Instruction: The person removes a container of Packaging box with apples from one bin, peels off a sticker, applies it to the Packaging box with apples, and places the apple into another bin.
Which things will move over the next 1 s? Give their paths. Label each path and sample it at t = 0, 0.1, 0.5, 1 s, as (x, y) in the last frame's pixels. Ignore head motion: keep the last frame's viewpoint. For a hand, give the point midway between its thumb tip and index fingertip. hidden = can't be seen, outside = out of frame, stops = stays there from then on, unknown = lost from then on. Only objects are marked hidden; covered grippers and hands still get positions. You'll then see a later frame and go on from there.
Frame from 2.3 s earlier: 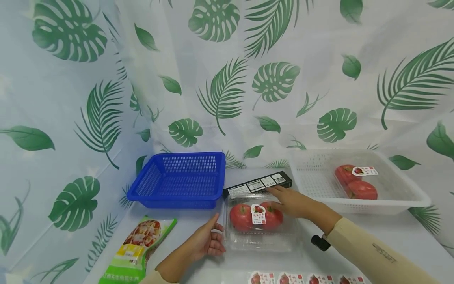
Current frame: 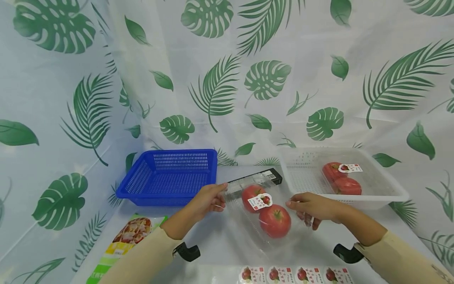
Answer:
clear plastic box of apples: (264, 215) (264, 214) (266, 204) hidden
left hand: (234, 186) (235, 185) (241, 181) unknown

